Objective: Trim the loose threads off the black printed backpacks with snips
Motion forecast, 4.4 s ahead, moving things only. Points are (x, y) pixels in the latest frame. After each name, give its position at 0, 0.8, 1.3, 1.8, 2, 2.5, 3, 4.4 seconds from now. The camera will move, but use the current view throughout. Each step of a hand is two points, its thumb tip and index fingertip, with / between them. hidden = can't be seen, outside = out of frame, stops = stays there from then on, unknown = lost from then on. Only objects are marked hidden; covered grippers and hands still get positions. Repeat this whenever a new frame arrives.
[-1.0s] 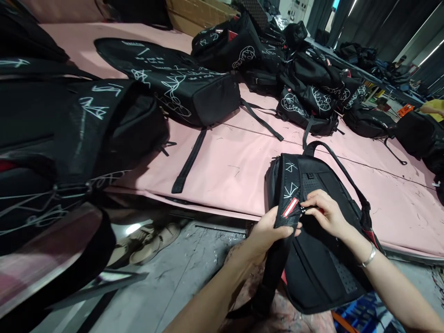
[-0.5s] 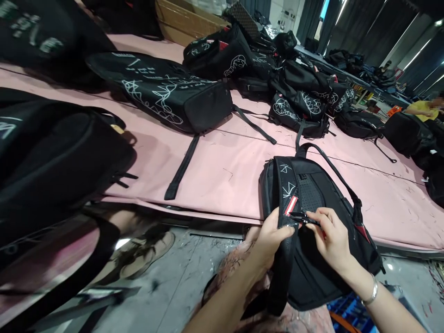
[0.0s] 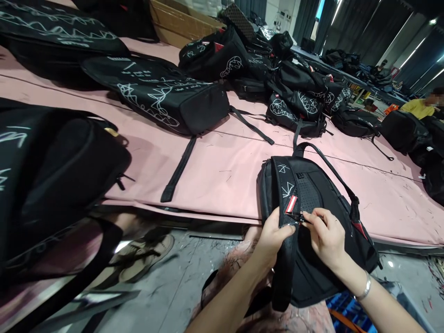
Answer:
black printed backpack: (314, 229) (313, 225) (298, 220) (283, 214) (290, 216) (301, 221) stops
black thread snips with red tie: (300, 217) (320, 226) (383, 244) (344, 305) (360, 255) (346, 287) (333, 261) (326, 230)
left hand: (297, 228)/(296, 210) (260, 212)/(257, 217) unknown
right hand: (309, 222)/(305, 214) (322, 228)/(319, 220) (379, 240)/(378, 237) (336, 282)/(335, 292) (346, 254)/(337, 259) (328, 279)/(322, 263) (339, 268)/(337, 254) (315, 231)/(316, 229)

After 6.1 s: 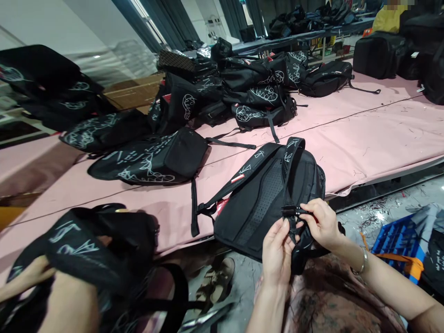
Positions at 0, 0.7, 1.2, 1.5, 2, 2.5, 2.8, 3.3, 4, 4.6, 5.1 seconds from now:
black thread snips with red tie: (296, 211) (299, 210) (303, 206) (305, 204) (304, 224) (333, 207) (313, 218) (314, 220) (319, 213) (336, 194) (320, 233)
left hand: (289, 221)/(289, 218) (289, 222)/(288, 218) (293, 220)/(289, 217) (295, 221)/(291, 217) (296, 221)/(294, 221) (298, 223)/(293, 219) (297, 227)/(289, 216) (297, 227)/(288, 215) (308, 230)/(294, 218) (311, 291)/(295, 258) (246, 271)/(255, 271)
right hand: (306, 214)/(301, 209) (311, 212)/(308, 208) (312, 209)/(308, 203) (312, 206)/(309, 204) (302, 217)/(295, 220) (317, 206)/(315, 216) (314, 222)/(313, 213) (315, 223)/(313, 221) (315, 218)/(313, 216) (326, 201)/(333, 208) (315, 239)/(314, 233)

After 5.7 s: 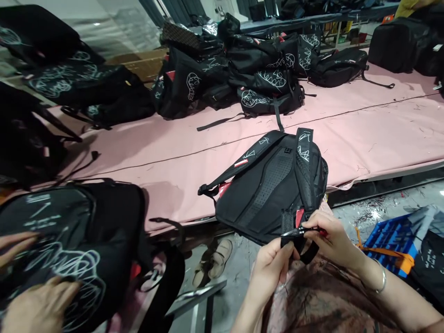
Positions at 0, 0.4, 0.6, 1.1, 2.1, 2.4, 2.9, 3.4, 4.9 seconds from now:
black printed backpack: (272, 188) (272, 189) (272, 187) (275, 187) (273, 190) (275, 198) (271, 192) (260, 159) (262, 172)
black thread snips with red tie: (300, 231) (307, 227) (315, 215) (309, 213) (326, 213) (344, 183) (336, 165) (301, 220) (260, 139)
left hand: (292, 242)/(296, 258) (287, 247)/(291, 263) (286, 249)/(291, 263) (289, 248)/(288, 242) (276, 245)/(279, 263) (219, 205)/(217, 204) (223, 210)/(214, 203) (165, 181)/(159, 153) (203, 96)/(204, 121)
right hand: (306, 234)/(304, 234) (310, 228)/(309, 227) (301, 227)/(298, 217) (294, 221)/(305, 225) (323, 213)/(319, 207) (334, 181)/(333, 187) (326, 161)/(320, 161) (306, 202)/(305, 186) (261, 144)/(268, 147)

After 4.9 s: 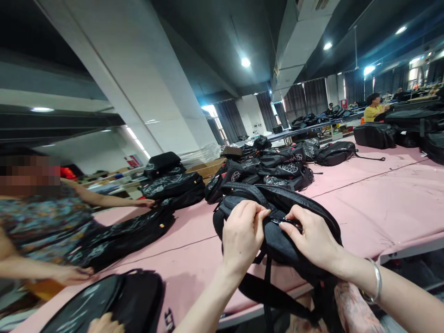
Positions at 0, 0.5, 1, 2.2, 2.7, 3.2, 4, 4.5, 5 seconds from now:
black printed backpack: (284, 239) (281, 231) (291, 233) (293, 237) (287, 241) (286, 244) (291, 245) (284, 248) (287, 247)
black thread snips with red tie: (283, 221) (282, 256) (345, 171) (292, 201) (291, 202) (289, 202) (287, 203) (282, 208) (282, 209)
left hand: (265, 210)/(263, 217) (202, 195)/(224, 196) (266, 234)/(259, 213) (260, 198)/(264, 191) (265, 198)/(268, 202) (261, 196)/(264, 204) (259, 197)/(261, 205) (243, 201)/(252, 208) (249, 202)/(255, 206)
right hand: (283, 224)/(287, 224) (290, 251)/(282, 223) (333, 173)/(327, 172) (294, 207)/(296, 203) (290, 206)/(297, 206) (288, 205)/(295, 206) (288, 208)/(292, 207) (283, 215)/(290, 214) (277, 211)/(284, 212)

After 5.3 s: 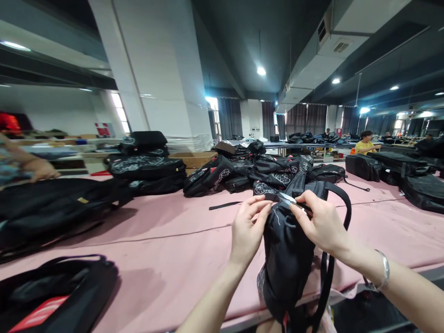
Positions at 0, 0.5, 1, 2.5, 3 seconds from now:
black printed backpack: (291, 252) (294, 253) (297, 251) stops
black thread snips with red tie: (291, 201) (292, 201) (295, 213) (300, 209) (304, 209)
right hand: (293, 207)/(296, 207) (293, 208)/(295, 207) (292, 217)/(297, 222) (298, 213)/(301, 213) (299, 212)/(302, 210)

